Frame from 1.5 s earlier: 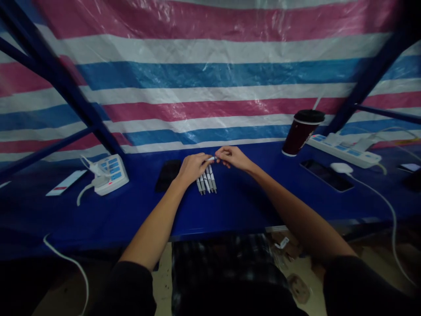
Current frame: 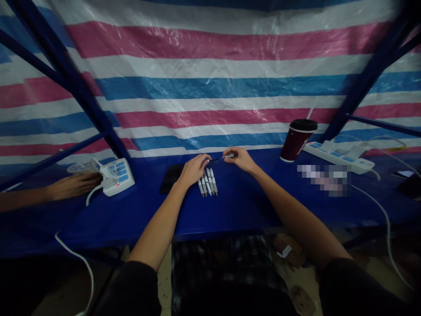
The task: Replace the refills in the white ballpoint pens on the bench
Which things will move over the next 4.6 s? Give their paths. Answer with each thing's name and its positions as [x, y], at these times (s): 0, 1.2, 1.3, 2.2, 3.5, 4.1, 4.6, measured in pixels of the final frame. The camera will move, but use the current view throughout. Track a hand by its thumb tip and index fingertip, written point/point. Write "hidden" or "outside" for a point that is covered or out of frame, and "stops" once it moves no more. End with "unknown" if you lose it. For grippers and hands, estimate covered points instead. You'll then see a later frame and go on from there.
white ballpoint pen: [207, 161] [209, 162] [208, 162] [197, 156] [208, 165] [205, 162] [206, 162]
left hand: [207, 161]/[212, 160] [210, 162]/[215, 161] [211, 162]/[215, 160] [203, 156]/[203, 152] [213, 166]/[217, 163] [210, 163]/[212, 160] [210, 163]/[212, 160]
right hand: [224, 160]/[224, 155] [221, 160]/[220, 161] [220, 160]/[221, 160] [226, 151]/[228, 155] [219, 162]/[221, 164] [227, 158]/[226, 156] [226, 160]/[223, 158]

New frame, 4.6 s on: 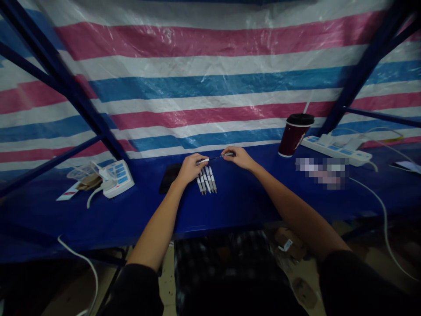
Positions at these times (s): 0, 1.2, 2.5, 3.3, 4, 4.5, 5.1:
white ballpoint pen: [204, 161] [209, 164] [209, 163] [205, 154] [208, 156] [192, 172] [196, 184]
white ballpoint pen: [213, 179] [213, 179] [213, 179] [213, 179] [213, 179] [213, 179] [223, 175]
left hand: [208, 162]/[210, 159] [213, 166]/[214, 155] [213, 164]/[214, 164] [204, 152]/[201, 140] [207, 155]/[203, 143] [193, 162]/[192, 156] [195, 157]/[191, 154]
right hand: [224, 158]/[221, 156] [215, 162]/[215, 164] [215, 162]/[216, 165] [209, 163]/[211, 167] [210, 163]/[211, 167] [208, 172]/[219, 177] [218, 175]/[223, 173]

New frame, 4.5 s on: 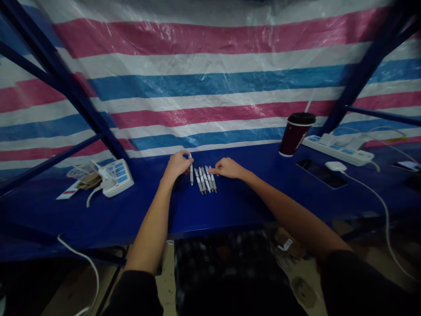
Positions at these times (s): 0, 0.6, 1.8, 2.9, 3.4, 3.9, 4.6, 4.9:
white ballpoint pen: [191, 171] [196, 184] stops
white ballpoint pen: [213, 180] [224, 174] [212, 158] [211, 160] [201, 161] [203, 160] [193, 152] [195, 154]
left hand: [193, 161]/[192, 155] [195, 156]/[192, 153] [211, 159]/[214, 158] [211, 162]/[215, 160] [201, 161]/[208, 159] [204, 160]/[212, 157] [190, 147]/[193, 142] [201, 154]/[200, 151]
right hand: [208, 171]/[219, 176] [218, 174]/[223, 172] [214, 159]/[216, 156] [214, 163]/[215, 159] [223, 157]/[219, 155] [216, 157]/[216, 159] [226, 146]/[226, 152] [223, 148]/[223, 153]

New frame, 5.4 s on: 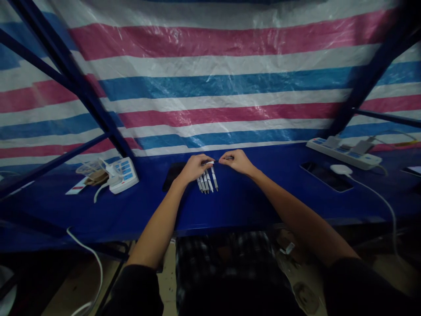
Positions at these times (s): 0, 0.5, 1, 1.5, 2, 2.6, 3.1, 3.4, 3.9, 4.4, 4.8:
white ballpoint pen: [208, 163] [208, 160] [207, 160] [213, 162] [213, 163] [214, 161] [213, 161] [212, 162] [212, 164] [211, 154] [211, 155]
left hand: [213, 164]/[216, 162] [212, 162]/[214, 159] [210, 162]/[213, 159] [215, 163]/[216, 161] [216, 163]/[218, 156] [216, 163]/[216, 160] [215, 163]/[216, 162] [215, 163]/[217, 162] [216, 165]/[217, 165] [211, 151]/[205, 135] [210, 154]/[207, 141]
right hand: [221, 160]/[219, 162] [225, 151]/[223, 153] [224, 158]/[221, 157] [219, 164]/[216, 161] [216, 164]/[217, 165] [217, 161]/[219, 166] [217, 162]/[218, 165] [217, 161]/[218, 164] [217, 163]/[218, 166] [214, 160]/[213, 165] [214, 161]/[215, 167]

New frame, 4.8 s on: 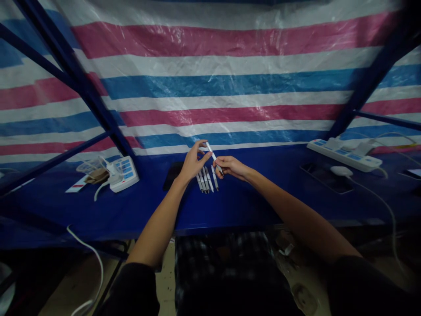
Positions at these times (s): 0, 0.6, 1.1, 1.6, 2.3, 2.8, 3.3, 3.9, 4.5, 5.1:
white ballpoint pen: [212, 154] [191, 172] [196, 184] stops
white ballpoint pen: [215, 179] [215, 178] [223, 168] [216, 162] [213, 161] [214, 161] [213, 160] [207, 159] [204, 154] [194, 150]
left hand: [211, 153]/[208, 141] [194, 165]/[192, 159] [196, 155]/[193, 149] [217, 163]/[219, 163] [215, 162]/[216, 162] [215, 163]/[217, 161] [215, 162]/[218, 160] [209, 161]/[215, 158] [208, 155]/[210, 150] [191, 144]/[190, 139]
right hand: [214, 161]/[215, 167] [210, 175]/[221, 176] [220, 169]/[225, 171] [219, 158]/[224, 167] [217, 160]/[218, 159] [219, 160]/[220, 153] [219, 161]/[219, 158] [229, 151]/[227, 151] [227, 149]/[228, 151] [230, 143]/[232, 149]

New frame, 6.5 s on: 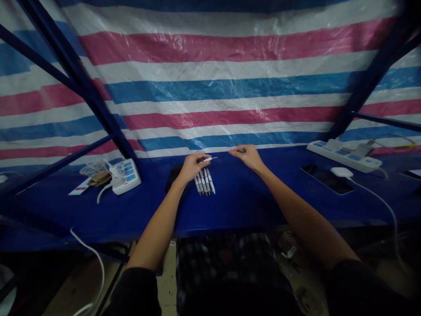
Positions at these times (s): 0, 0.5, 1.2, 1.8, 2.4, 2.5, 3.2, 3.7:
white ballpoint pen: [205, 159] [211, 164] [207, 162] [208, 162] [212, 164] stops
left hand: [210, 162]/[212, 157] [216, 166]/[219, 164] [212, 163]/[214, 161] [212, 164]/[215, 161] [216, 167]/[217, 165] [218, 166]/[218, 162] [168, 191]/[169, 180] [172, 196]/[165, 199]
right hand: [230, 151]/[232, 155] [221, 160]/[224, 164] [228, 152]/[230, 153] [227, 158]/[225, 157] [218, 164]/[218, 165] [218, 167]/[218, 164] [218, 163]/[220, 167] [218, 165]/[220, 170]

